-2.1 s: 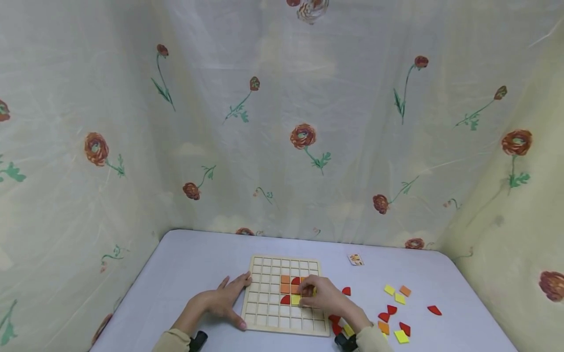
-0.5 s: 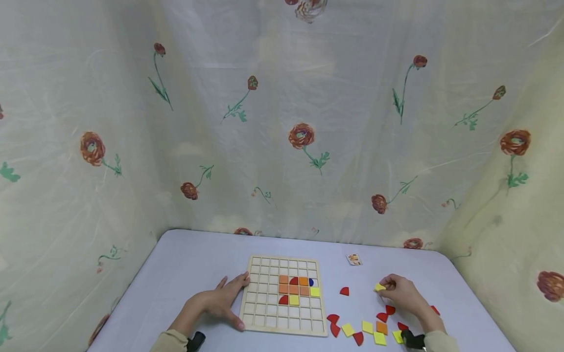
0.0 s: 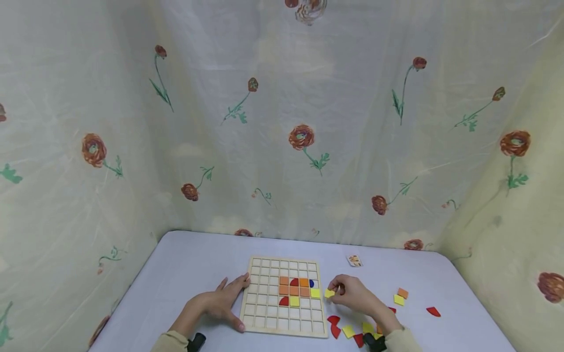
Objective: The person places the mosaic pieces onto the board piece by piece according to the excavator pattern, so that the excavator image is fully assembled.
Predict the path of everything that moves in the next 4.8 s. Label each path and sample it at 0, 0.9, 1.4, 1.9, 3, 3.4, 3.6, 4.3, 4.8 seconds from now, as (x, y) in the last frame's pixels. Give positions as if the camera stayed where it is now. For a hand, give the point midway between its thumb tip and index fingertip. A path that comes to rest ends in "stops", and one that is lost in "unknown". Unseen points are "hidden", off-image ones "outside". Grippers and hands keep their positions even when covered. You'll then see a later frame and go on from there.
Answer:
yellow square tile: (330, 293) (304, 302) stops
red quarter-circle tile: (345, 292) (345, 292) (345, 292) hidden (346, 293) (341, 293) (331, 296) (315, 302) (315, 303)
right hand: (331, 287) (307, 294) (308, 294) (337, 280) (348, 287) (342, 288) (332, 291) (318, 295) (326, 293)

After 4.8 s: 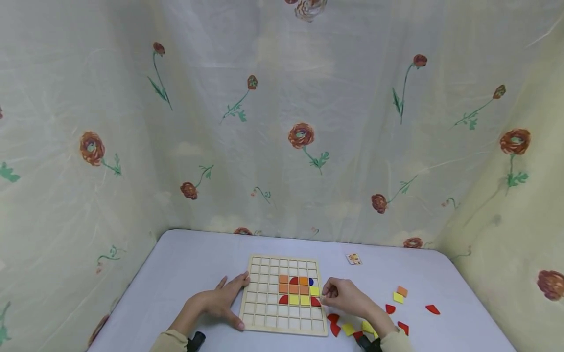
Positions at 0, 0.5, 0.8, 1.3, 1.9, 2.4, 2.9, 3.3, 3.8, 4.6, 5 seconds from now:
red quarter-circle tile: (333, 318) (332, 317) (334, 310) (339, 312) (336, 308) (320, 310) stops
yellow square tile: (399, 297) (399, 297) (399, 297) (399, 297) (399, 297) (399, 297) (399, 297) (399, 297) (398, 297) (353, 295) (310, 308)
right hand: (325, 291) (333, 306) (336, 302) (339, 299) (336, 302) (320, 303) (318, 303) (350, 291) (395, 290) (351, 290) (311, 301)

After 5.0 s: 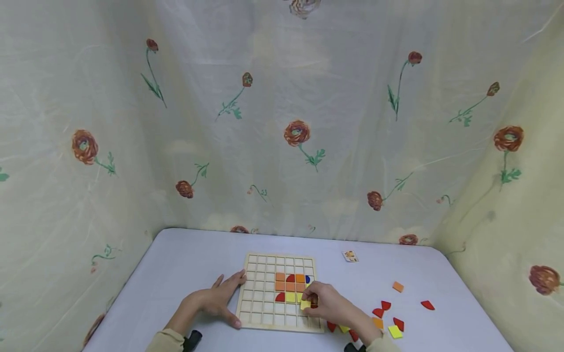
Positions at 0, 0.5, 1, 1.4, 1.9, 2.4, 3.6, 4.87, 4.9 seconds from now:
yellow square tile: (395, 331) (395, 331) (395, 331) (395, 331) (382, 323) (304, 307) (291, 308) stops
red quarter-circle tile: (398, 324) (398, 324) (398, 324) (398, 324) (398, 324) (398, 324) hidden (313, 305) (308, 306)
right hand: (307, 298) (304, 302) (336, 304) (388, 319) (375, 315) (307, 301) (355, 301) (314, 299) (309, 299)

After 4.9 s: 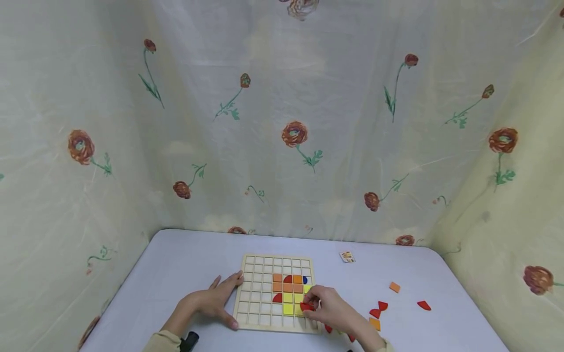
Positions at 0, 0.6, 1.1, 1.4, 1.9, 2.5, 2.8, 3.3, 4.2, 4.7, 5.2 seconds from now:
red quarter-circle tile: (306, 307) (277, 307) stops
red quarter-circle tile: (424, 305) (424, 305) (424, 305) (424, 305) (420, 306) (417, 307) (416, 307) (413, 306) (308, 276) (283, 270) (279, 270)
right hand: (306, 300) (280, 300) (282, 298) (311, 288) (401, 290) (413, 296) (412, 294) (411, 299) (312, 272) (288, 263) (285, 263)

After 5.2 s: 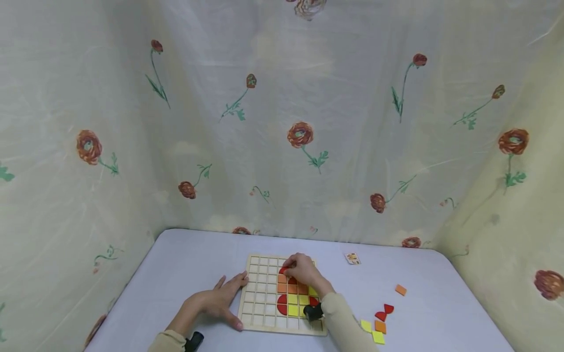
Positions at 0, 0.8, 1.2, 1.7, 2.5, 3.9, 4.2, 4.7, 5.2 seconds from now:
yellow square tile: (378, 337) (378, 337) (378, 337) (379, 336) (374, 335) (293, 271) stops
right hand: (289, 264) (299, 262) (337, 292) (371, 325) (371, 326) (297, 264) (297, 263) (334, 279) (387, 301)

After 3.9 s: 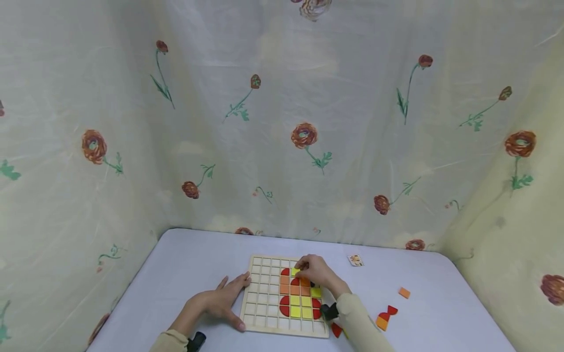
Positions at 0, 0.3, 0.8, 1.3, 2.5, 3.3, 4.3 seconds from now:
red quarter-circle tile: (392, 310) (392, 310) (392, 310) (392, 310) (378, 299) (308, 272) (304, 273)
right hand: (300, 265) (300, 264) (337, 281) (391, 304) (376, 294) (313, 268) (311, 265)

